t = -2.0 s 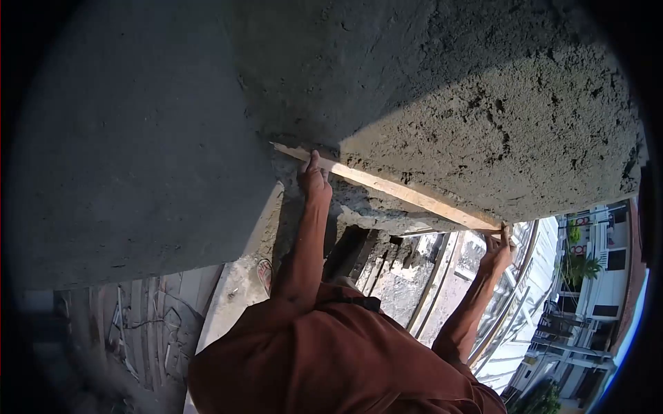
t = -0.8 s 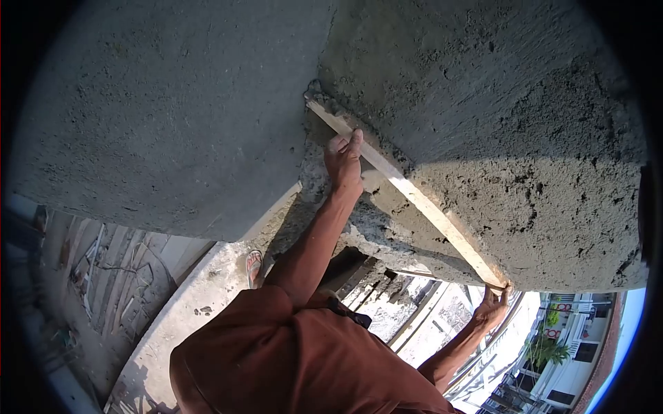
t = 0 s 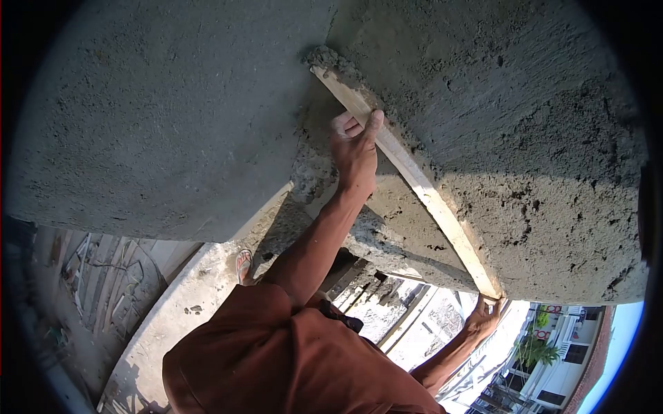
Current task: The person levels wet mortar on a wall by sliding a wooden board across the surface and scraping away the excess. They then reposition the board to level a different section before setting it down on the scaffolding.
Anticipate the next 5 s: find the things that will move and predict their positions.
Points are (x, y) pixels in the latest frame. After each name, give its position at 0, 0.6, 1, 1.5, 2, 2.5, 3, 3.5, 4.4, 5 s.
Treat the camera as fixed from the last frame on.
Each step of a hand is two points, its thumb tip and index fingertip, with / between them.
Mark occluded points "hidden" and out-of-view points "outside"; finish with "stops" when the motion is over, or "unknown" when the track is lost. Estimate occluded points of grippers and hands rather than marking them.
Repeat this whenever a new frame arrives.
long wooden board: (414, 178) (433, 180) (412, 213) (440, 213) (457, 217) (445, 212) (451, 236) (334, 253) (346, 281) (394, 305)
left hand: (375, 119)/(362, 118) (411, 125)/(388, 118) (362, 151)/(352, 152) (413, 163)/(394, 158) (438, 170)/(418, 164) (417, 157)/(397, 151) (413, 187)/(399, 188) (279, 237)/(282, 242) (206, 261)/(206, 260) (374, 294)/(404, 268)
right hand: (502, 299)/(498, 292) (505, 305)/(502, 298) (501, 302)/(498, 297) (517, 316)/(514, 311) (531, 322)/(527, 315) (521, 319)/(517, 311) (539, 341)/(536, 334) (366, 259)/(408, 256) (360, 284)/(375, 293) (477, 388)/(479, 379)

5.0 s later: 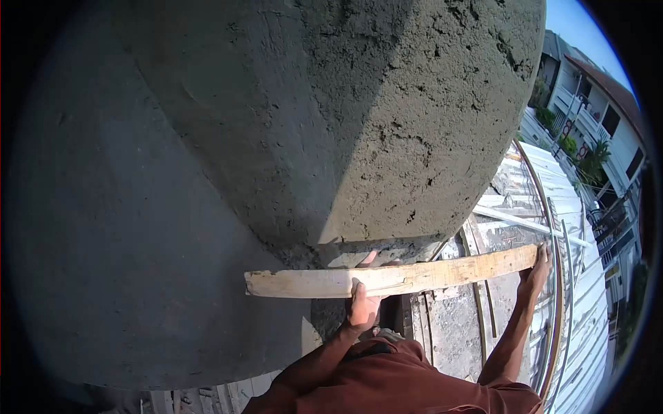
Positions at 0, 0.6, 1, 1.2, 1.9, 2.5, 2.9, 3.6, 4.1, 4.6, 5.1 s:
long wooden board: (404, 278) (405, 4) hidden hidden hidden hidden hidden hidden hidden hidden hidden
left hand: (360, 284)/(374, 253) outside unknown
right hand: (547, 250)/(545, 243) (542, 177)/(552, 152) unknown

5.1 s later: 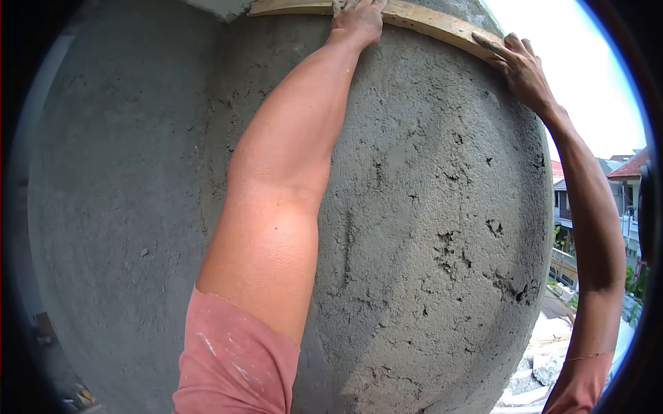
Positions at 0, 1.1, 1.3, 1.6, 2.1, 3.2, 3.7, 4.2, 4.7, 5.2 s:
long wooden board: (394, 12) (358, 52) (366, 67) (354, 59) (379, 114) (389, 105) (376, 125) (366, 132) (365, 136) (368, 180)
left hand: (376, 10)/outside (351, 53)/(349, 32) (362, 77)/(364, 51) (342, 56)/(343, 37) (377, 129)/(377, 102) (363, 113)/(359, 70) (359, 144)/(360, 100) (339, 144)/(337, 100) (335, 147)/(339, 108) (355, 203)/(357, 160)
right hand: (497, 58)/(480, 38) (490, 83)/(472, 61) (509, 104)/(495, 81) (492, 97)/(474, 76) (538, 172)/(523, 149) (525, 159)/(517, 135) (532, 205)/(521, 183) (520, 195)/(513, 171) (514, 207)/(509, 182) (530, 246)/(524, 226)

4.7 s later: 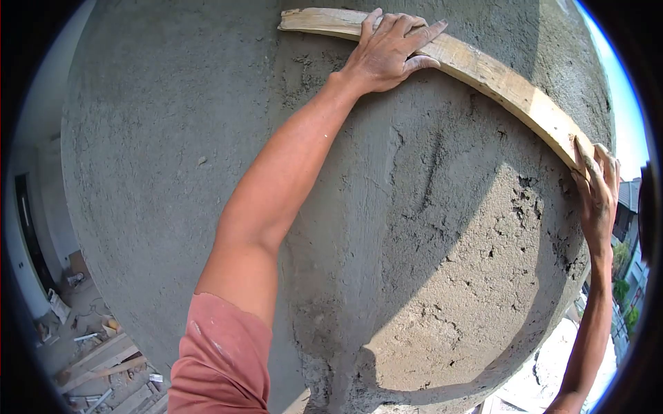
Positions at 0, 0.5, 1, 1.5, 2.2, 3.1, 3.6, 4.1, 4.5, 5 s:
long wooden board: (466, 63) (463, 106) (455, 60) (445, 162) (436, 166) (432, 157) (433, 210) (424, 207) (408, 266) (429, 152)
left hand: (437, 66)/(445, 30) (451, 124)/(460, 82) (416, 54)/(423, 15) (446, 188)/(455, 149) (431, 190)/(441, 150) (428, 183)/(438, 142) (424, 232)/(440, 196) (416, 231)/(431, 195) (411, 293)/(424, 266) (415, 166)/(428, 119)
right hand: (585, 176)/(585, 151) (589, 221)/(589, 198) (562, 174)/(562, 148) (570, 273)/(568, 252) (556, 277)/(555, 259) (555, 274)/(555, 260) (542, 313)/(546, 296) (532, 313)/(535, 293) (521, 351)/(526, 333) (536, 277)/(547, 251)

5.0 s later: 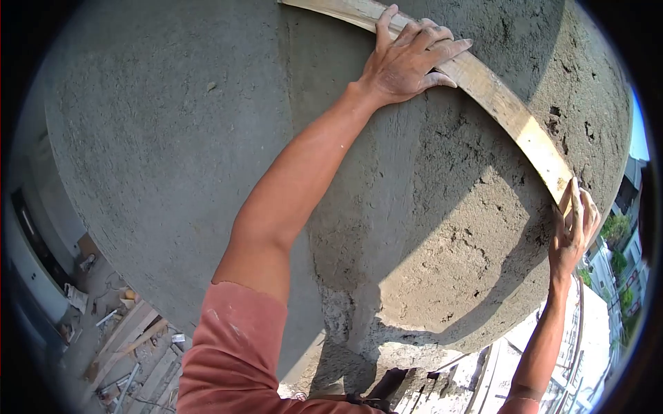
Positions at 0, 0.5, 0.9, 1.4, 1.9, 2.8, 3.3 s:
long wooden board: (466, 70) (438, 257) (432, 362) (360, 407) (340, 394) (338, 407) outside
left hand: (454, 82)/(469, 38) (441, 268)/(452, 253) (422, 376)/(432, 351) outside/(356, 397) (336, 402)/(345, 385) (344, 406)/(350, 393) outside
right hand: (563, 212)/(576, 187) (545, 325)/(557, 310) unknown

